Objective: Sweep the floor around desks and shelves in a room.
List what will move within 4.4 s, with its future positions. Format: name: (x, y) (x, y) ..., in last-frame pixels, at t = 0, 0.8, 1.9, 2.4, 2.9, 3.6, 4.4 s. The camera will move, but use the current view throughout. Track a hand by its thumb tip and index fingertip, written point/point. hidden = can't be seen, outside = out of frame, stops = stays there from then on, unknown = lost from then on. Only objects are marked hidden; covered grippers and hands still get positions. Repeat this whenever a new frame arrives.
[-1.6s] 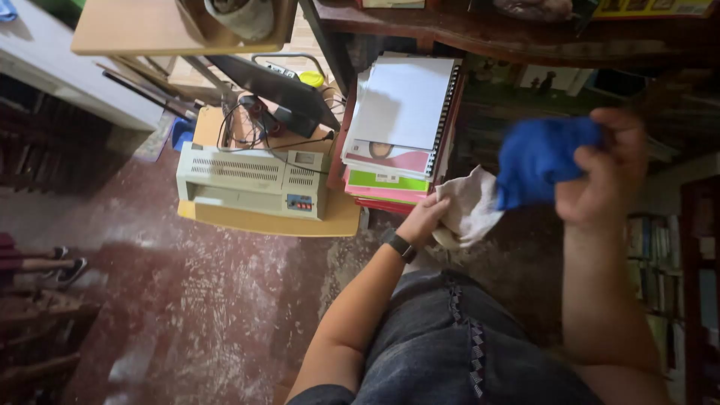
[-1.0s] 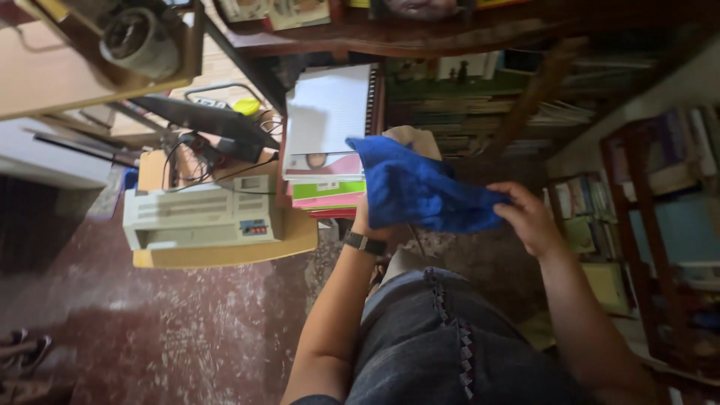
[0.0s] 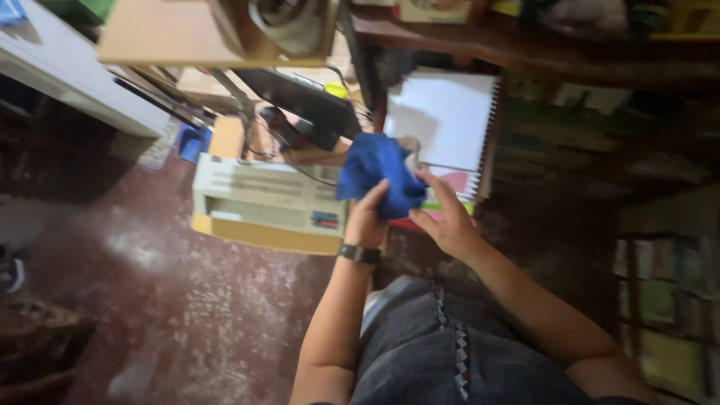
bright blue cloth: (380, 175) (249, 123) hidden hidden hidden hidden hidden
off-white cloth: (409, 151) (261, 105) hidden hidden hidden hidden hidden
grass broom with hooked handle: hidden hidden outside outside outside outside (529, 286)
left hand: (384, 183)/(379, 164) (243, 131)/(225, 139) (579, 287)/(594, 266) (678, 321)/(683, 311) outside outside (659, 299)/(661, 300)
right hand: (415, 210)/(423, 174) (354, 173)/(355, 162) (597, 310)/(601, 297) outside outside outside (537, 320)/(535, 320)

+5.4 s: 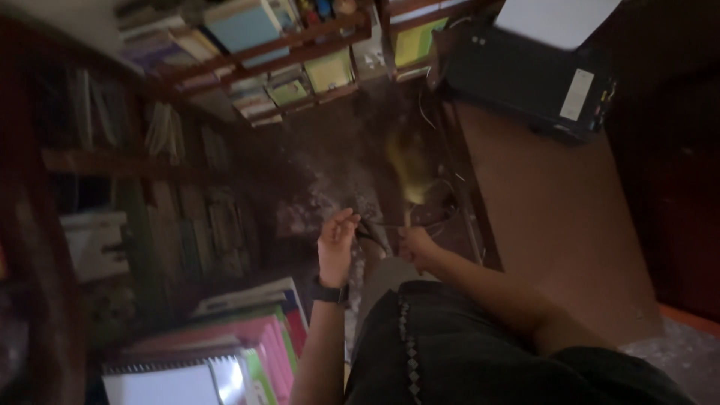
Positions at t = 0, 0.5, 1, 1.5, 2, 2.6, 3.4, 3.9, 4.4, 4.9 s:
grass broom with hooked handle: (409, 202) (377, 213) (418, 204) (336, 210) (412, 222) (369, 253) (399, 292) (423, 304) (406, 331) (478, 340)
left hand: (349, 223)/(348, 211) (356, 267)/(355, 254) (349, 297)/(349, 283) (340, 305)/(339, 291) (345, 304)/(344, 290) (379, 325)/(375, 309) outside outside outside outside
right hand: (402, 229)/(403, 237) (437, 251)/(437, 254) (420, 279)/(425, 281) (394, 288)/(394, 287) (454, 261)/(450, 265) (431, 309)/(433, 312) (457, 388)/(468, 397) (469, 365)/(464, 372) outside outside

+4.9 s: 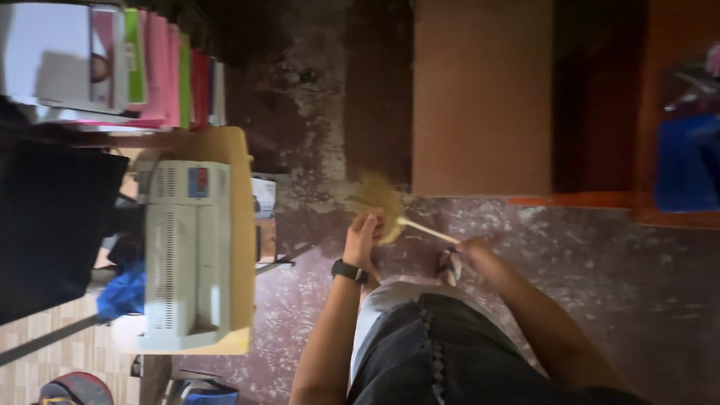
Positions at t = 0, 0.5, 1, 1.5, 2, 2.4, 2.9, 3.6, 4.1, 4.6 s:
grass broom with hooked handle: (401, 220) (534, 218) (559, 210) (527, 209) (512, 224) (517, 227) (503, 236) (489, 192) (527, 65) (531, 29)
long brown table: (484, 73) (484, 73) (484, 73) (484, 73) (481, 74) (482, 78) (459, 87) (417, 91) (410, 71) (410, 71)
left hand: (372, 218)/(379, 215) (450, 211)/(450, 211) (441, 195)/(450, 200) (414, 198)/(415, 208) (407, 203)/(415, 196) (419, 202)/(415, 203) (388, 197)/(381, 203) (330, 177)/(319, 193) (445, 150)/(435, 143) (513, 114)/(496, 101)
right hand: (456, 247)/(453, 256) (581, 246)/(578, 243) (611, 211)/(608, 212) (591, 190)/(589, 190) (552, 173)/(552, 179) (543, 172)/(545, 180) (512, 193)/(508, 193) (477, 198)/(479, 201) (544, 134)/(537, 129) (468, 151)/(469, 144)

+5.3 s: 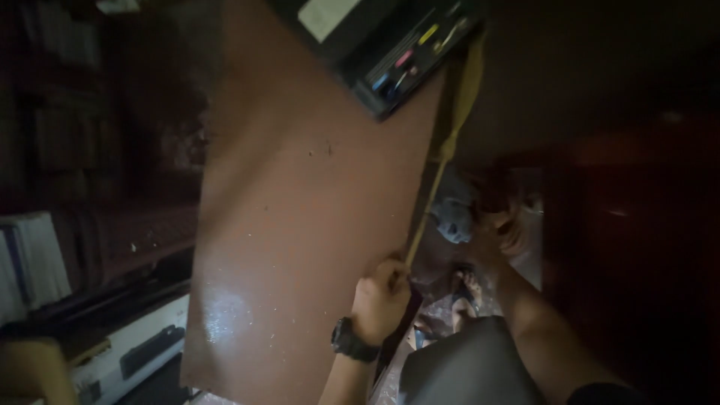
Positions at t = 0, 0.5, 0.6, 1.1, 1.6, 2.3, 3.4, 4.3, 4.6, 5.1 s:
grass broom with hooked handle: (448, 152) (442, 159) (436, 160) (440, 169) (445, 176) (419, 378) hidden outside outside outside
bundle of gray-blue and orange cloths: (478, 219) (478, 214) (473, 215) (539, 94) (491, 240) outside outside (257, 383) outside outside
left hand: (401, 278)/(403, 267) (396, 286)/(396, 270) (393, 287)/(392, 272) (394, 287)/(393, 271) (396, 287)/(393, 273) outside outside outside outside outside
right hand: (454, 244)/(468, 219) (457, 223)/(476, 202) (459, 217)/(475, 203) (537, 159)/(551, 145) (531, 210)/(550, 192) outside outside outside outside outside

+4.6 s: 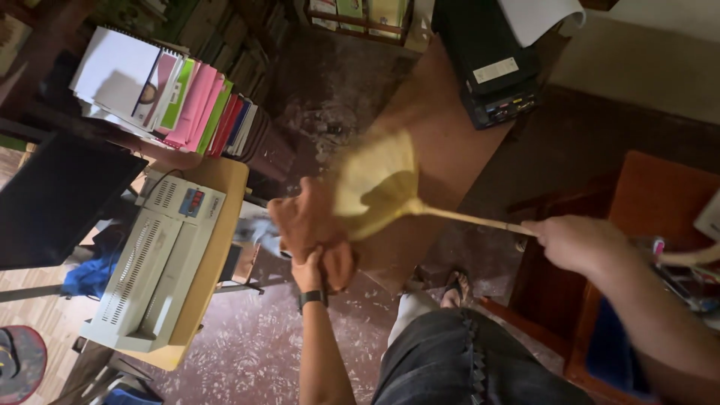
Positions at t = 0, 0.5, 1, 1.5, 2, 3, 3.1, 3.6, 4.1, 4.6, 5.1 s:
grass broom with hooked handle: (419, 207) (597, 164) (638, 96) (470, 212) (454, 219) (544, 164) (564, 147) (491, 173) (550, 136) (494, 204) (504, 161)
bundle of gray-blue and orange cloths: (304, 231) (353, 226) (372, 195) (377, 202) (375, 208) (375, 208) (376, 209) (370, 212) (372, 215) (372, 213) (376, 218)
left hand: (318, 248)/(305, 245) (365, 231)/(351, 227) (395, 206)/(375, 200) (414, 217)/(384, 202) (429, 205)/(399, 198) (427, 205)/(403, 202) (428, 204)/(404, 201) (423, 208)/(400, 203) (424, 212)/(396, 211) (424, 207)/(399, 206) (430, 213)/(409, 197)
right hand: (551, 242)/(529, 227) (718, 218)/(705, 200) (704, 188)/(705, 188) (488, 235)/(483, 237) (481, 245)/(479, 246) (504, 206)/(507, 204) (515, 202)/(522, 196) (491, 176)/(490, 172) (509, 200)/(513, 194) (501, 225)/(499, 221) (511, 186)/(508, 184)

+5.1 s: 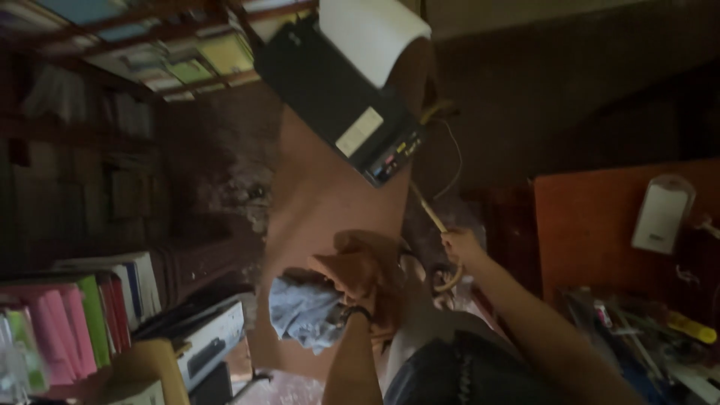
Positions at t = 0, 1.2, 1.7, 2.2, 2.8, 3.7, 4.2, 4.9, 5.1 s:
grass broom with hooked handle: (425, 205) (455, 64) (447, 56) (444, 56) (447, 51) (447, 44) (448, 53) (462, 66) (460, 69)
bundle of gray-blue and orange cloths: (332, 298) (348, 266) stops
black printer with paper: (341, 104) (343, 103) (346, 104) (343, 121) stops
thin white cable: (459, 158) (459, 158) (459, 158) (459, 158) (459, 158) outside outside (437, 23) outside
left hand: (377, 285)/(351, 272) (286, 63)/(267, 61) (286, 49)/(262, 54) (257, 60)/(257, 88) outside (323, 4)/(329, 23) outside/(352, 6) (427, 24)/(425, 34) outside
right hand: (443, 234)/(440, 229) (443, 109)/(441, 113) (441, 105)/(446, 120) (440, 114)/(433, 121) (441, 116)/(438, 123) (452, 102)/(449, 107) (440, 104)/(435, 110) (424, 119)/(422, 123) (428, 125)/(425, 127)

